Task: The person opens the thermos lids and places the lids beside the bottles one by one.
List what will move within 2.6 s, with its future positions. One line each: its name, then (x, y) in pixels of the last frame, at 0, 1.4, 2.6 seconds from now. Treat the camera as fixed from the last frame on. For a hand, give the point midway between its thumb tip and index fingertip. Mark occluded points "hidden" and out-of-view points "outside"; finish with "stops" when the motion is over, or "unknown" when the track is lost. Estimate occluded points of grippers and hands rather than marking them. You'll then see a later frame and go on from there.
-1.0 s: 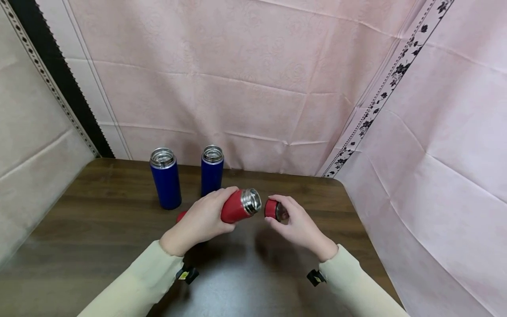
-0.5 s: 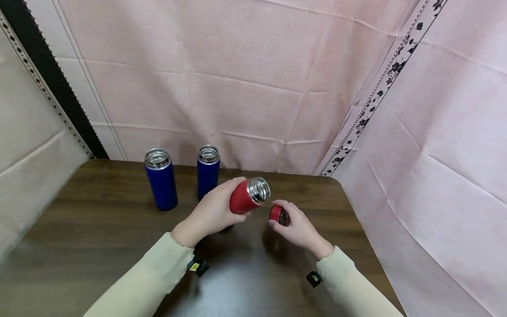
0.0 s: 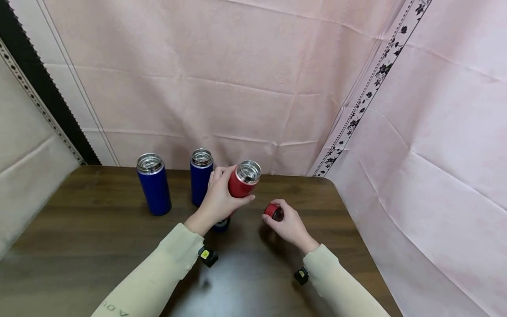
red thermos lid: (274, 212) (262, 216) (263, 218)

